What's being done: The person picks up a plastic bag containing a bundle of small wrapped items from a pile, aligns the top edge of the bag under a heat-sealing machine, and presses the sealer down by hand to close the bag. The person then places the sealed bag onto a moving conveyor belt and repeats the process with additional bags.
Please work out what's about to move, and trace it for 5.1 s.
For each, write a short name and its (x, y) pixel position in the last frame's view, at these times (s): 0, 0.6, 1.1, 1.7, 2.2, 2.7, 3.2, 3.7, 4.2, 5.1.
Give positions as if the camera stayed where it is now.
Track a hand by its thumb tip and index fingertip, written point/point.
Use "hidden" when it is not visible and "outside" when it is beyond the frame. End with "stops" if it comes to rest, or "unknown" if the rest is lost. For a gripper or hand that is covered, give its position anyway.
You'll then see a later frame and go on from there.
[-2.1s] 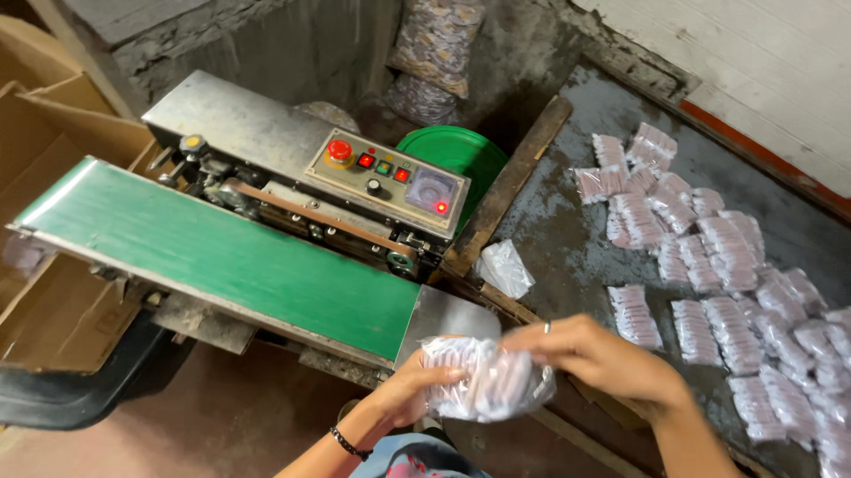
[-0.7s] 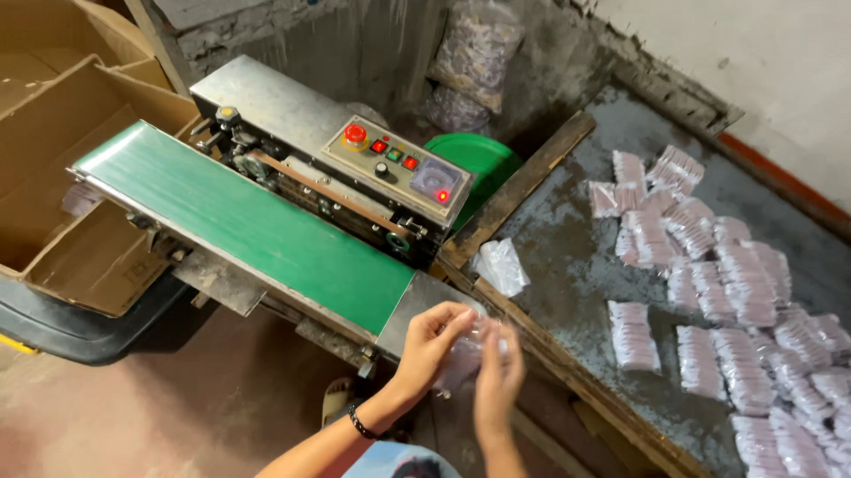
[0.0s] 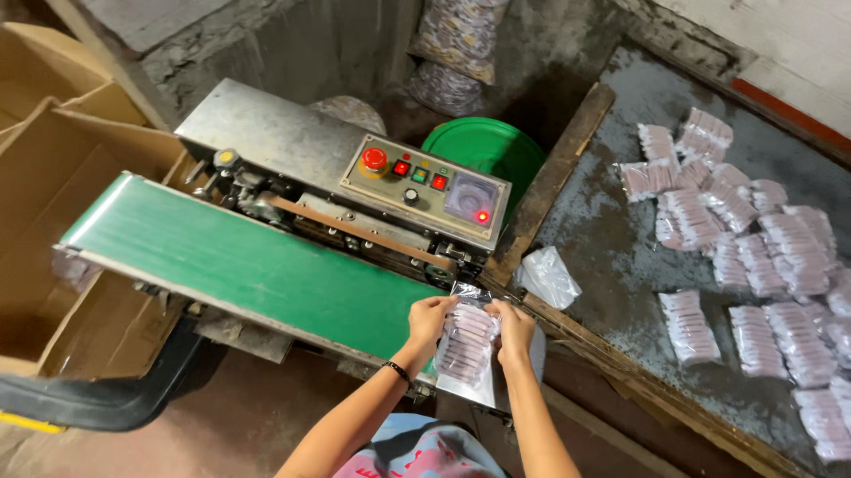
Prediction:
clear bag of wrapped pink sticks: (467, 343) (467, 308) (460, 286) (547, 255) (547, 255) (547, 255) (547, 255) (547, 255) (547, 255) hidden
clear bag of wrapped pink sticks: (689, 327) (689, 327) (685, 316) (663, 299) (647, 305) (487, 331) (452, 334) (450, 315) (407, 309) hidden
clear bag of wrapped pink sticks: (757, 341) (757, 341) (757, 341) (757, 341) (757, 341) (757, 341) (757, 341) (757, 341) (757, 341) (744, 325)
left hand: (458, 301)/(456, 303) (447, 281)/(445, 283) (377, 271)/(376, 264) (615, 313)/(609, 295) (658, 292)/(663, 289) (479, 290)/(463, 263) (440, 288)/(438, 291) (432, 272)/(433, 274) (388, 265)/(387, 266) outside/(841, 348)
right hand: (489, 300)/(488, 303) (482, 280)/(479, 283) (646, 278)/(691, 291) (664, 289)/(681, 291) (677, 317)/(677, 297) (519, 301)/(511, 288) (477, 286)/(473, 289) (476, 268)/(473, 276) (471, 272)/(462, 280) outside

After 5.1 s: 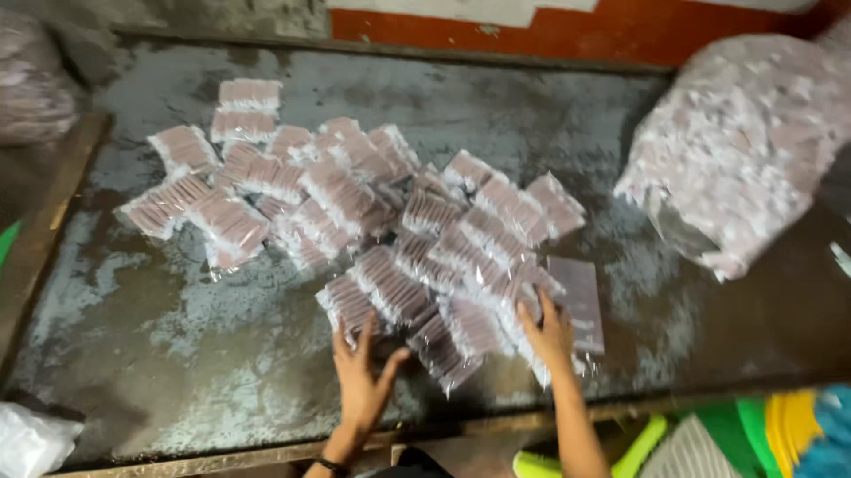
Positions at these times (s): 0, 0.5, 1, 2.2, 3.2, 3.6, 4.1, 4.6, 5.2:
clear bag of wrapped pink sticks: (555, 206) (555, 206) (555, 206) (555, 206) (428, 174) (429, 163) outside outside outside
clear bag of wrapped pink sticks: (347, 308) (297, 313) (183, 334) hidden hidden hidden hidden hidden hidden
clear bag of wrapped pink sticks: (392, 285) (326, 277) (229, 290) hidden hidden hidden hidden hidden hidden
clear bag of wrapped pink sticks: (535, 339) (396, 315) (341, 330) hidden hidden hidden hidden hidden hidden
left hand: (404, 354)/(369, 312) (372, 350)/(350, 327) (245, 370)/(219, 348) (366, 398)/(352, 361) outside (283, 447)/(267, 424) outside outside outside
right hand: (519, 309)/(539, 288) (376, 336)/(390, 335) (449, 257)/(438, 255) (374, 226)/(400, 209) (426, 175)/(439, 165) (436, 172)/(452, 152) outside/(163, 439) outside outside

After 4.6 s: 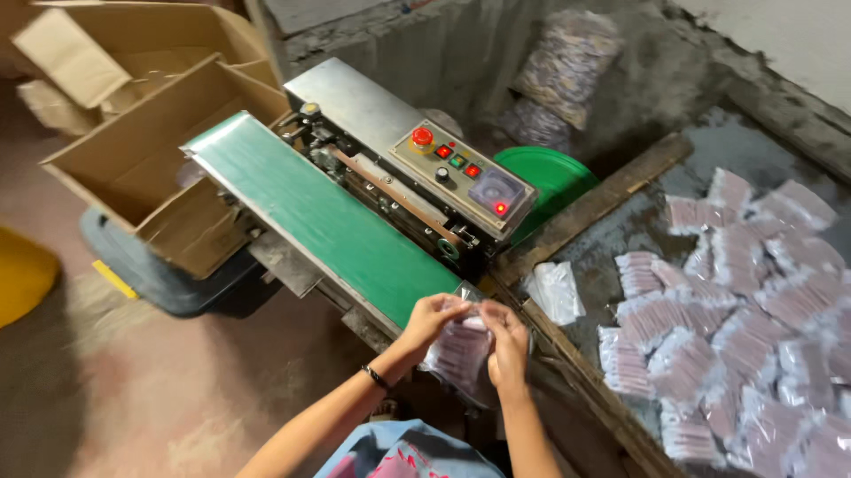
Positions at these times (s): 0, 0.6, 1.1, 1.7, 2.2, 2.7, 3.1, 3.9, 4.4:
clear bag of wrapped pink sticks: (461, 348) (444, 322) (442, 302) (434, 301) (408, 273) (387, 246) (274, 193) stops
clear bag of wrapped pink sticks: (682, 365) (682, 365) (682, 365) (682, 365) (682, 365) (677, 356) (675, 346) (435, 307) (452, 304)
left hand: (476, 309)/(471, 298) (463, 284)/(461, 283) (456, 273)/(454, 277) (444, 268)/(445, 271) (416, 241)/(418, 249) (380, 224)/(375, 212) (544, 313)/(545, 297) (443, 271)/(440, 263) (453, 265)/(454, 265)
right hand: (487, 311)/(492, 304) (487, 285)/(490, 290) (488, 284)/(488, 288) (488, 281)/(483, 287) (466, 260)/(472, 268) (651, 333)/(702, 330) (645, 342)/(703, 331) (471, 282)/(473, 289) (494, 275)/(491, 285)

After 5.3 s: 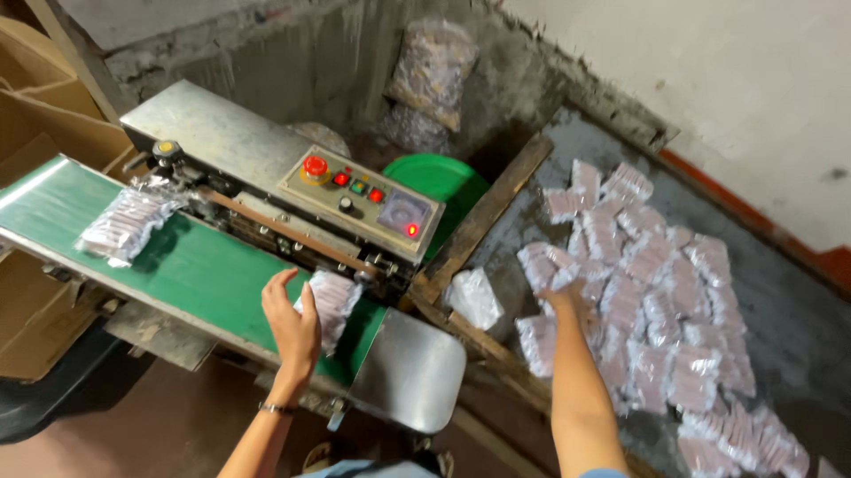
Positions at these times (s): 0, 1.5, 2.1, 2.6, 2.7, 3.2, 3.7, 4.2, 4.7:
clear bag of wrapped pink sticks: (328, 308) (130, 196) (130, 196) (130, 196) (130, 196) (130, 196) (130, 196) (130, 196) hidden
clear bag of wrapped pink sticks: (565, 295) (509, 340) (366, 359) (334, 386) (333, 389) (361, 383) (365, 384) (382, 392) (393, 383)
small bunch of wrapped pink sticks: hidden (554, 293) (528, 293) (513, 293) (512, 292) (516, 290) (515, 280) (536, 306) (497, 273)
left hand: (306, 291)/(295, 272) (537, 323)/(543, 316) (348, 372)/(369, 353) (308, 395)/(339, 372) (307, 398)/(339, 371) (334, 392)/(366, 363) (343, 390)/(373, 370) (356, 394)/(383, 376) (368, 385)/(397, 369)
right hand: (538, 293)/(584, 278) (530, 344)/(544, 352) (504, 309)/(493, 307) (513, 319)/(512, 306) (511, 309)/(511, 303) (510, 306)/(513, 301) (524, 291)/(524, 286) (541, 316)/(534, 299) (500, 283)/(509, 260)

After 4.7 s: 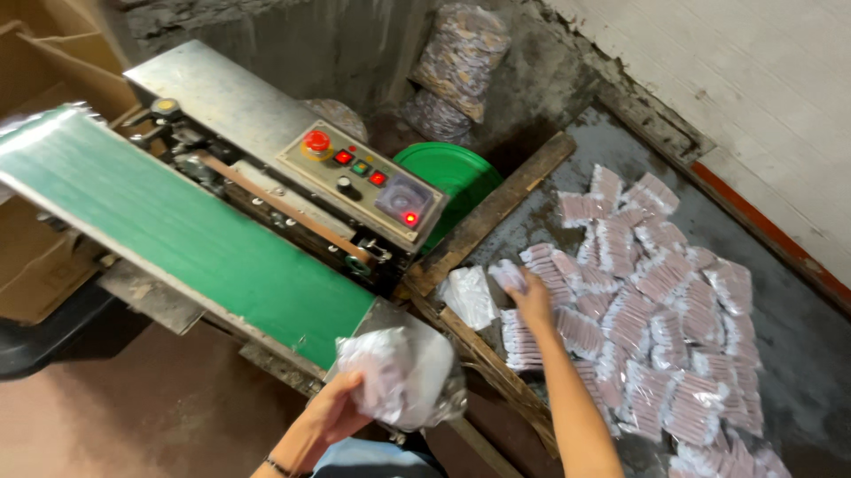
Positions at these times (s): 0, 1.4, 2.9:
clear bag of wrapped pink sticks: (388, 376) (432, 440) (377, 349)
left hand: (363, 376)/(394, 363) (410, 405)/(458, 398) (377, 301)/(379, 303)
right hand: (510, 287)/(522, 265) (484, 461)/(449, 416) (401, 308)/(395, 314)

